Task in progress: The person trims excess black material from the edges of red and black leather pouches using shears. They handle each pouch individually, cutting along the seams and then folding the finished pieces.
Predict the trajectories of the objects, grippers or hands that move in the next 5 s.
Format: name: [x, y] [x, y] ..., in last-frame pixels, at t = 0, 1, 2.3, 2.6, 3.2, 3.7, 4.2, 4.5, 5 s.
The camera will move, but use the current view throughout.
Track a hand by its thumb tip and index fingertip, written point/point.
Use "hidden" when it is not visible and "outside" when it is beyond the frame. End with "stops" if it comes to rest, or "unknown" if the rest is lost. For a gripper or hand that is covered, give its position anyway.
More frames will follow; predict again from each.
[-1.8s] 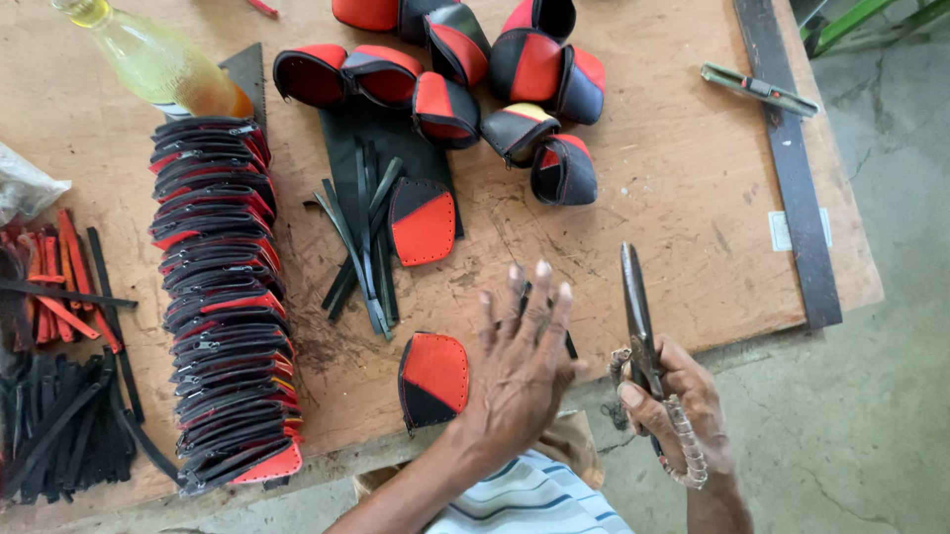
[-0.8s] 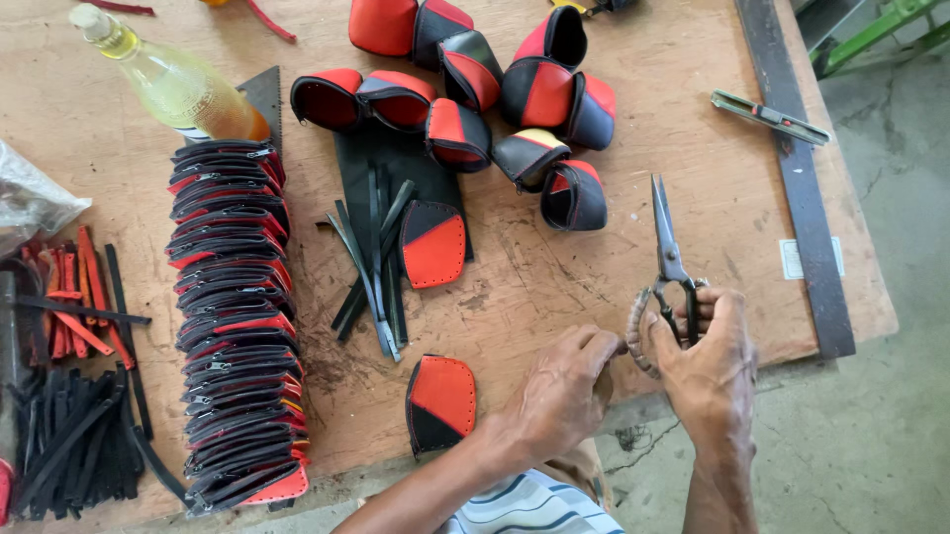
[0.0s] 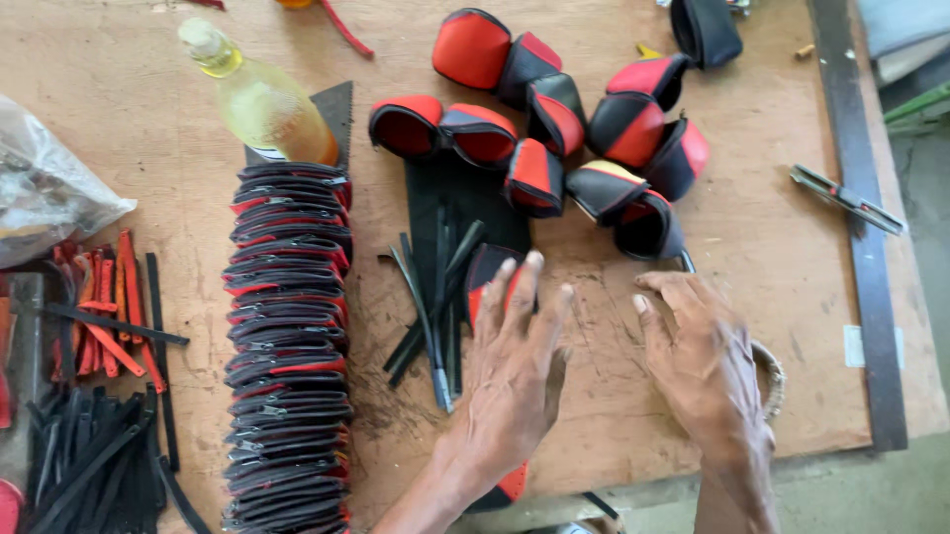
flat red and black zip pouch: [505, 484] [505, 484] [505, 451] [523, 435] [522, 341] [513, 397] [513, 397] [523, 392] [526, 382]
flat red and black zip pouch: [490, 282] [490, 282] [490, 282] [490, 282] [493, 284] [493, 299] [478, 232] [432, 236] [435, 245]
bunch of black leather strips: [435, 309] [435, 309] [435, 309] [435, 309] [431, 275] [401, 275] [407, 314] [415, 363] [415, 363]
puffed red pouch with black trim: [405, 126] [545, 73] [555, 121] stops
puffed red and black pouch: [478, 133] [589, 104] [557, 170] stops
puffed red and black pouch: [534, 178] [605, 158] [592, 199] stops
puffed black pouch with red panel: [555, 114] [619, 91] [618, 120] stops
puffed black pouch with yellow panel: [606, 190] [648, 160] [643, 178] stops
puffed dark pouch with crimson panel: [530, 68] [588, 15] hidden hidden hidden [598, 78] stops
left hand: [554, 348]/[561, 284] [503, 284]/[474, 213] [530, 339]/[531, 319] [560, 344]/[564, 326] [483, 351]/[473, 302] [444, 356]/[406, 293] [471, 383]/[448, 337] [508, 412]/[487, 363] [505, 404]/[482, 371]
right hand: [637, 297]/[641, 273] [492, 122]/[515, 67] [506, 486]/[495, 386] [521, 434]/[533, 367] [513, 319]/[529, 284] [498, 308]/[525, 253] [514, 257]/[532, 220] [473, 240]/[501, 209] [528, 395]/[543, 341]

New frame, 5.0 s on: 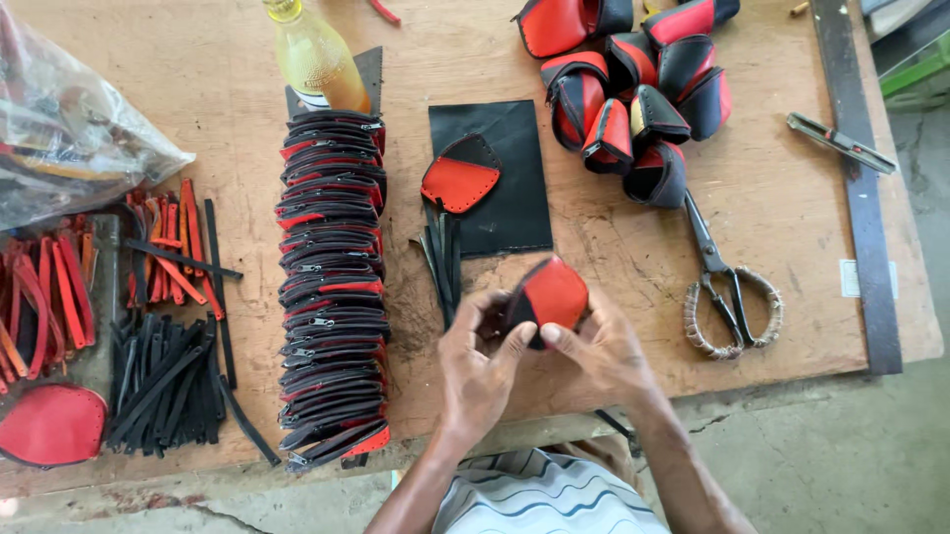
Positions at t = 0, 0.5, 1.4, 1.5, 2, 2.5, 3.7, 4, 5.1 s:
flat red and black zip pouch: [546, 301] [564, 309] [577, 341] [568, 351] [567, 277] stops
single black leather strip: [613, 424] [613, 424] [613, 424] [613, 424] [631, 418] hidden hidden [645, 407] hidden
left hand: [526, 327]/[504, 298] [501, 379]/[520, 309] [518, 344]/[526, 303] [516, 325]/[519, 284] [590, 434]/[612, 426] [636, 460]/[646, 439] [607, 450]/[625, 431] [622, 444]/[659, 427] [554, 308]/[530, 257]
right hand: [546, 326]/[559, 278] [558, 328]/[577, 281] [592, 353]/[577, 309] [585, 357]/[567, 313] [580, 295]/[582, 247] [581, 294]/[581, 252] [583, 287]/[586, 240] [579, 291]/[580, 244] [574, 294]/[578, 250]

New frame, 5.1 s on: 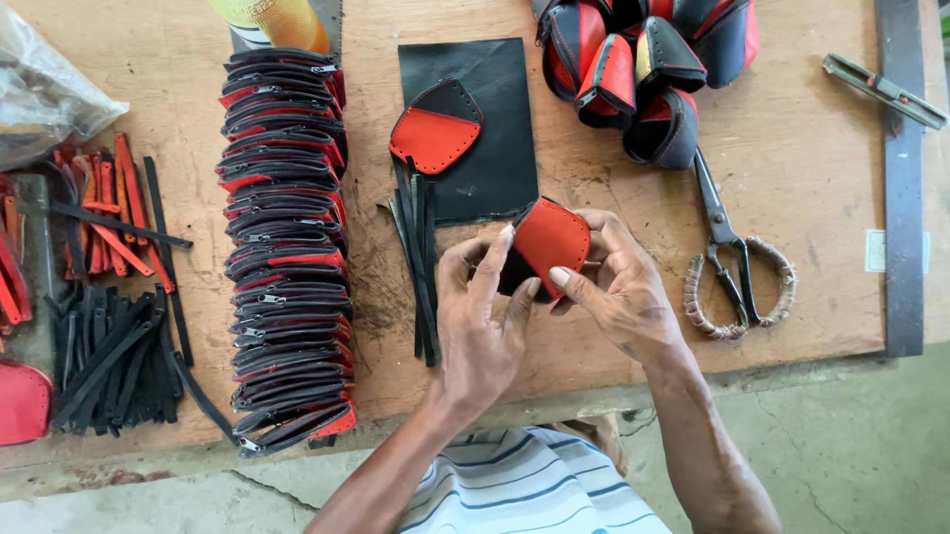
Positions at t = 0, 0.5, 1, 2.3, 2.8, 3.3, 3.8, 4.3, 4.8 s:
flat red and black zip pouch: [543, 251] [536, 315] [554, 352] [532, 327] [534, 327] [496, 317] [513, 335] [508, 333] [507, 284]
left hand: [532, 291]/[505, 235] [532, 298]/[520, 273] [525, 320]/[508, 309] [500, 323]/[513, 288] [529, 310]/[524, 307] [505, 336]/[502, 302] [513, 347]/[511, 272] [511, 341]/[505, 273] [522, 271]/[520, 247]
right hand: [556, 275]/[563, 225] [582, 308]/[547, 267] [585, 330]/[571, 315] [566, 324]/[571, 318] [566, 321]/[566, 316] [577, 312]/[571, 299] [541, 325]/[522, 292] [554, 321]/[511, 304] [533, 249]/[538, 236]

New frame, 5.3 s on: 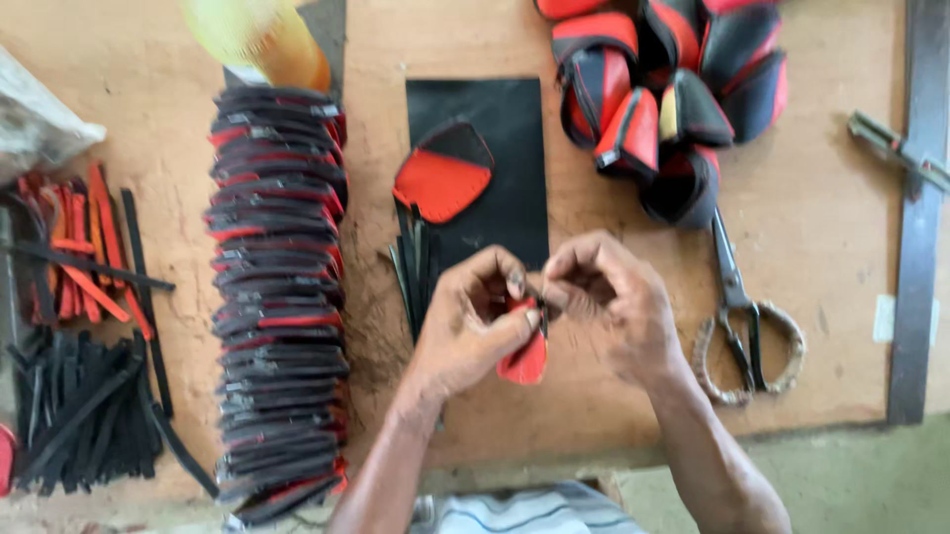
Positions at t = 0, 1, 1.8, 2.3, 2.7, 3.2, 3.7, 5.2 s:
flat red and black zip pouch: [522, 341] [544, 339] [551, 372] [566, 371] [570, 377] [584, 388] [581, 381] [597, 416]
left hand: [532, 310]/[517, 292] [547, 337]/[533, 316] [548, 356]/[548, 338] [567, 340]/[577, 328] [568, 354]/[572, 343] [583, 377]/[581, 359] [580, 378]/[579, 362] [635, 359]/[606, 340]
right hand: [551, 290]/[559, 274] [555, 304]/[563, 289] [589, 357]/[564, 315] [601, 357]/[587, 334] [605, 362]/[597, 341] [618, 376]/[604, 352] [604, 372]/[604, 347] [603, 397]/[582, 365]

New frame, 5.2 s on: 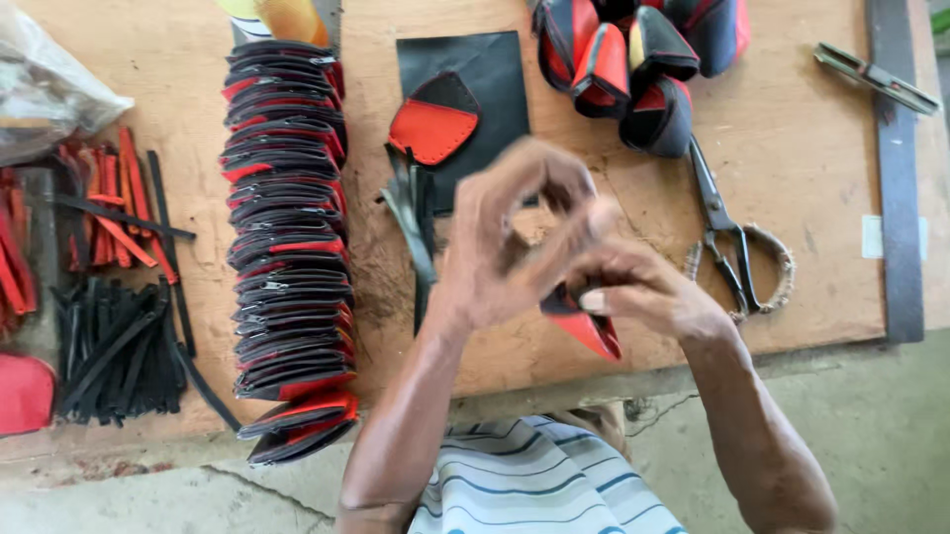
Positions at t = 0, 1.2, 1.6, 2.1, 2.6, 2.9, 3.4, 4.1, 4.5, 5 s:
flat red and black zip pouch: [585, 317] [551, 264] [542, 267] [550, 292] [548, 290] [551, 282] [553, 273] stops
left hand: [596, 199]/[571, 193] [518, 229]/[503, 199] [538, 264]/[519, 239] [551, 310]/[530, 269] [542, 300]/[560, 228] [551, 292]/[565, 224] [554, 285]/[568, 218] [554, 282]/[561, 220] [551, 290]/[566, 225] [557, 282]/[562, 218]
right hand: [589, 298]/[567, 273] [535, 201]/[528, 214] [571, 265]/[558, 235] [573, 289]/[560, 272] [577, 296]/[564, 271] [577, 287]/[568, 257] [572, 280]/[569, 252] [579, 284]/[574, 250] stops

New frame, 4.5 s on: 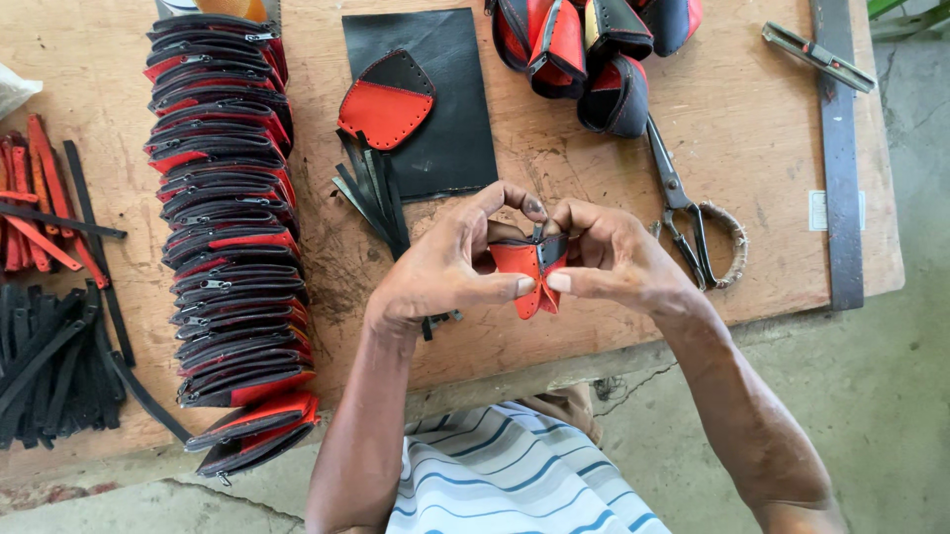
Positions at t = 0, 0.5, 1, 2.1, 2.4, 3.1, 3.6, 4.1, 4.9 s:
flat red and black zip pouch: [531, 273] [533, 267] [537, 271] [536, 256] [539, 254] [555, 287] [542, 281] [541, 279] [544, 312]
left hand: [525, 286]/[538, 220] [531, 278]/[534, 213] [539, 293]/[539, 217] [549, 271]/[534, 205] [554, 267]/[542, 206] [535, 267]/[542, 222] [545, 264]/[541, 261] [540, 268]/[537, 260] [541, 317]/[542, 297]
right hand: [554, 287]/[550, 247] [554, 285]/[552, 241] [565, 292]/[555, 245] [550, 295]/[557, 247] [558, 276]/[560, 239] [590, 273]/[571, 259] [569, 265]/[565, 268] [569, 269]/[565, 272] [569, 319]/[567, 307]

